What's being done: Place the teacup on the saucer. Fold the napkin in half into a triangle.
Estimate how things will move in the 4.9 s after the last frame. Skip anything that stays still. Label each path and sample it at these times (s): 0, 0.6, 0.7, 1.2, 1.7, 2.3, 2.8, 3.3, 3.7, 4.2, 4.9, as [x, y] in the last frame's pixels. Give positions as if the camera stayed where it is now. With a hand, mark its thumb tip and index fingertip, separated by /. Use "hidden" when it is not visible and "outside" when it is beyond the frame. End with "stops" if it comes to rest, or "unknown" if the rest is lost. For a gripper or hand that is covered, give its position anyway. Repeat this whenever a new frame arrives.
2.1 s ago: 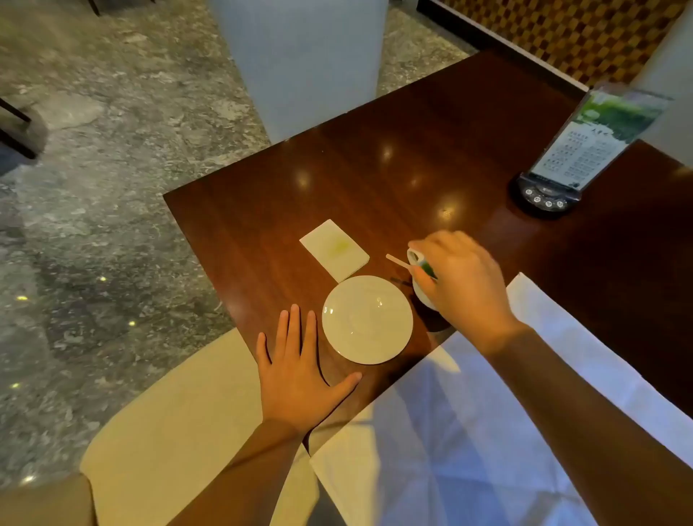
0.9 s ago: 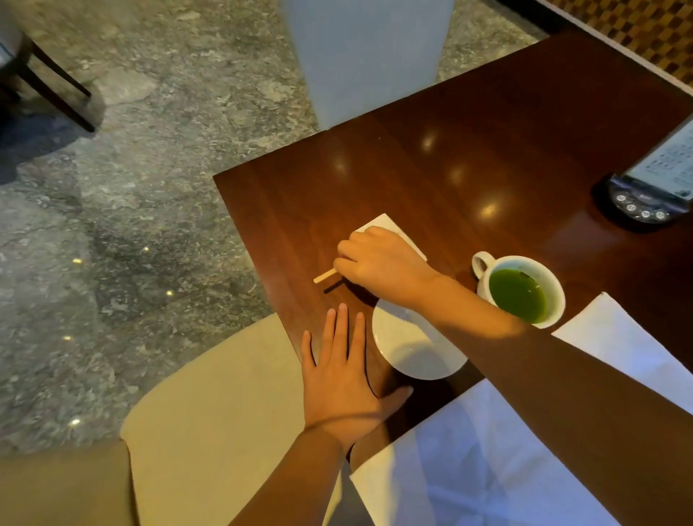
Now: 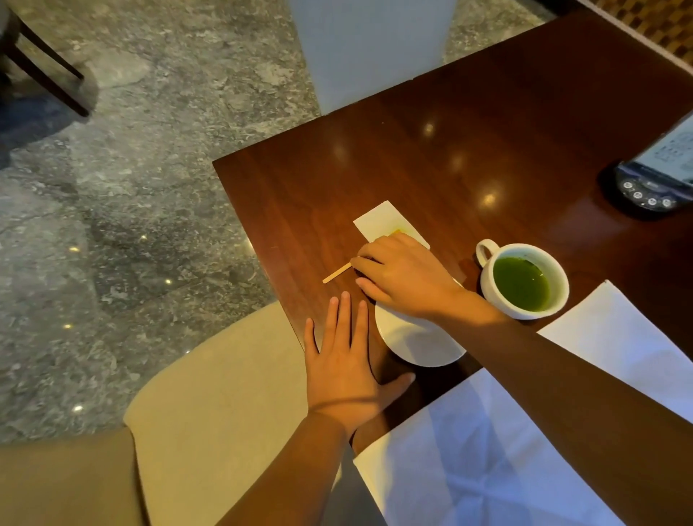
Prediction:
wooden stir stick: [346, 268] [364, 257] stops
white teacup: [523, 282] [521, 283] [520, 282] [485, 292] [427, 300] [426, 311] stops
large white cloth napkin: [514, 450] [514, 450] [514, 450] [514, 450] [514, 450] [514, 450] [514, 450] [597, 501] [605, 524] outside outside
left hand: [414, 364]/[363, 301] [416, 367]/[363, 302] [416, 366]/[364, 302] [416, 366]/[364, 303] [419, 366]/[364, 300] [418, 375]/[364, 305] [400, 354]/[350, 293] [558, 525]/[549, 464] [508, 504]/[476, 426] outside outside
right hand: [359, 276]/[360, 265] [494, 309]/[507, 240] [498, 307]/[508, 239] [452, 314]/[470, 241] [401, 318]/[423, 252] [403, 346]/[431, 283] [436, 337]/[464, 280] [585, 523]/[581, 464] outside outside outside

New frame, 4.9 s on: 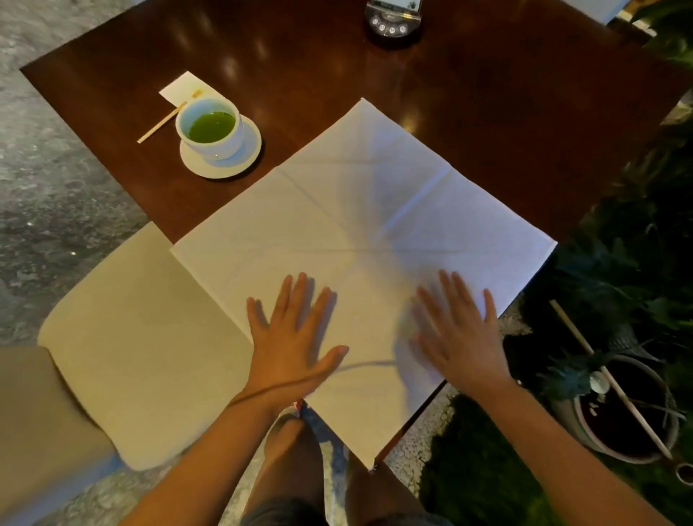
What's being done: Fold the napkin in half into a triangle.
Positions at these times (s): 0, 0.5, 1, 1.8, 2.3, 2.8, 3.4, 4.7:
large white cloth napkin: [365, 252] [363, 256] [362, 258] [363, 232] [363, 226] [363, 228] [357, 207] [394, 214]
left hand: [345, 345]/[328, 289] [318, 443]/[352, 404] [344, 396]/[350, 396] [335, 138]/[347, 143] [339, 115]/[340, 124] [338, 112]/[334, 118] [380, 229]/[374, 203] [341, 239]/[322, 206]
right hand: [417, 325]/[423, 288] [401, 442]/[391, 414] [404, 416]/[408, 416] [406, 148]/[397, 148] [396, 122]/[395, 129] [392, 115]/[394, 121] [386, 224]/[394, 199] [404, 232]/[423, 198]

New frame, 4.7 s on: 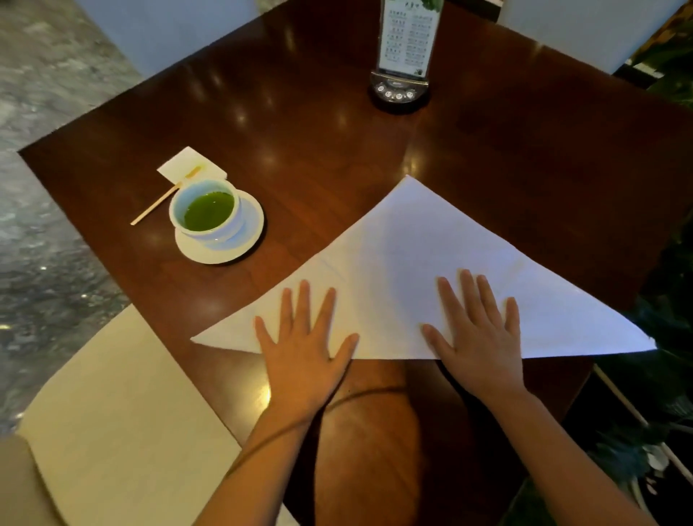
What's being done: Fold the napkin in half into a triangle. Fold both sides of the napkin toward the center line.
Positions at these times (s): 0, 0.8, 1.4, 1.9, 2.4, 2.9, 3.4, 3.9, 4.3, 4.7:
large white cloth napkin: [409, 287] [402, 297] [396, 292] [394, 301] [412, 307] [387, 302] [374, 297] [372, 297] [373, 296] [375, 303]
left hand: [352, 329]/[330, 289] [401, 309]/[374, 273] [408, 309]/[373, 270] [412, 326]/[379, 281] [450, 337]/[430, 302] [446, 332]/[424, 282] [431, 330]/[422, 298] [432, 337]/[420, 301] [433, 349]/[420, 309] [433, 344]/[418, 309]
right hand: [425, 321]/[444, 276] [389, 243]/[392, 207] [510, 331]/[497, 295] [618, 384]/[605, 357] [616, 282]/[611, 261] [458, 189]/[462, 183] [424, 206]/[428, 185] [402, 219]/[409, 187] [414, 242]/[418, 209] [438, 323]/[448, 269]

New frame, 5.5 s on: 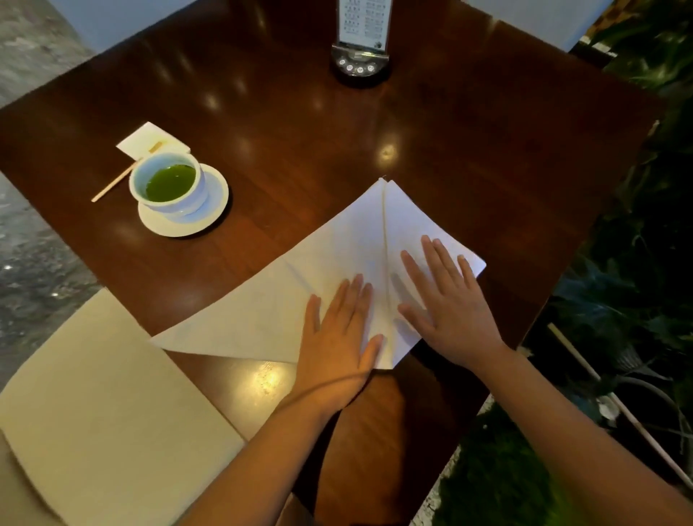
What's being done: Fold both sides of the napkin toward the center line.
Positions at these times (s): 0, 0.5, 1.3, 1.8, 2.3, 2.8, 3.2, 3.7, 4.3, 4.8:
large white cloth napkin: [352, 284] [352, 284] [347, 279] [358, 269] [372, 269] [380, 272] [376, 269] [379, 272] [373, 292] [363, 331]
left hand: [380, 325]/[365, 287] [215, 335]/[195, 304] [147, 328]/[155, 322] [274, 272]/[285, 268] [336, 233]/[347, 222] [351, 261]/[343, 227] [345, 260]/[323, 222] [397, 347]/[403, 308] [346, 258]/[319, 227] [338, 296]/[308, 265]
right hand: [397, 300]/[406, 248] [292, 349]/[290, 305] [285, 349]/[289, 308] [279, 283]/[286, 277] [369, 186]/[372, 188] [370, 181]/[375, 163] [354, 208]/[355, 176] [357, 207]/[355, 177] [356, 227]/[356, 193] [342, 265]/[345, 225]

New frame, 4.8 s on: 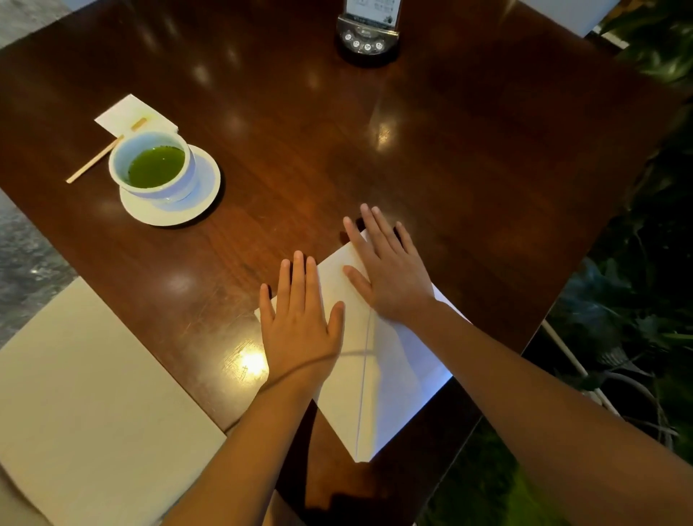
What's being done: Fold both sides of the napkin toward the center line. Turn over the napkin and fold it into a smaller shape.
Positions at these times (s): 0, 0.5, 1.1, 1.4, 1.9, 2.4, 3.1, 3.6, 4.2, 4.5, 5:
large white cloth napkin: [366, 334] [369, 339] [368, 358] [373, 348] [421, 172] [378, 272] [378, 285] [376, 286] [374, 286] [375, 285] [372, 299]
left hand: [341, 297]/[309, 261] [323, 288]/[314, 263] [322, 299]/[317, 301] [329, 281]/[330, 280] [317, 176]/[334, 158] [363, 254]/[344, 217] [375, 279]/[351, 234] [381, 294]/[347, 237] [329, 363]/[344, 322] [329, 342]/[341, 327] [324, 348]/[331, 340]
right hand: [346, 263]/[351, 220] [416, 287]/[425, 279] [411, 302]/[416, 301] [412, 288]/[415, 285] [505, 180]/[506, 167] [391, 264]/[393, 227] [398, 265]/[433, 227] [360, 228]/[363, 192] [409, 370]/[393, 330] [408, 348]/[399, 334] [419, 348]/[411, 344]

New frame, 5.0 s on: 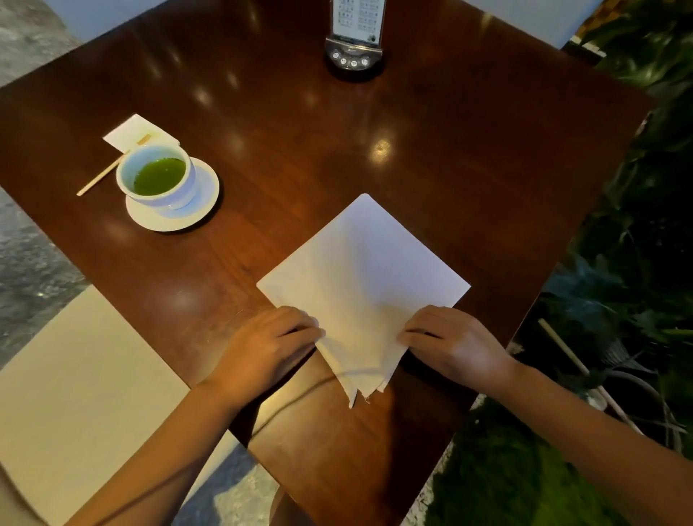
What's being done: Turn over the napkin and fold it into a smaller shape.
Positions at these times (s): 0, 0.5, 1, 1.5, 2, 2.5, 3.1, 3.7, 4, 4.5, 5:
large white cloth napkin: [363, 291] [362, 279] [363, 279] [365, 278] [372, 278] [359, 279] [369, 307] [385, 301] [382, 299] [347, 305] [348, 307]
left hand: [318, 338]/[325, 331] [309, 279]/[313, 274] [315, 265]/[318, 257] [368, 274]/[372, 241] [369, 269]/[368, 241] [332, 296]/[319, 257] [376, 292]/[356, 256] [387, 285]/[364, 248] [341, 245]/[368, 251] [342, 228]/[358, 252] [346, 250]/[337, 259]
right hand: [409, 336]/[401, 333] [410, 282]/[408, 276] [405, 258]/[407, 257] [376, 279]/[382, 250] [431, 299]/[456, 270] [384, 297]/[393, 262] [390, 325]/[401, 283] [455, 302]/[460, 300] [460, 280]/[469, 269] [368, 308]/[365, 301] [309, 381]/[303, 358]

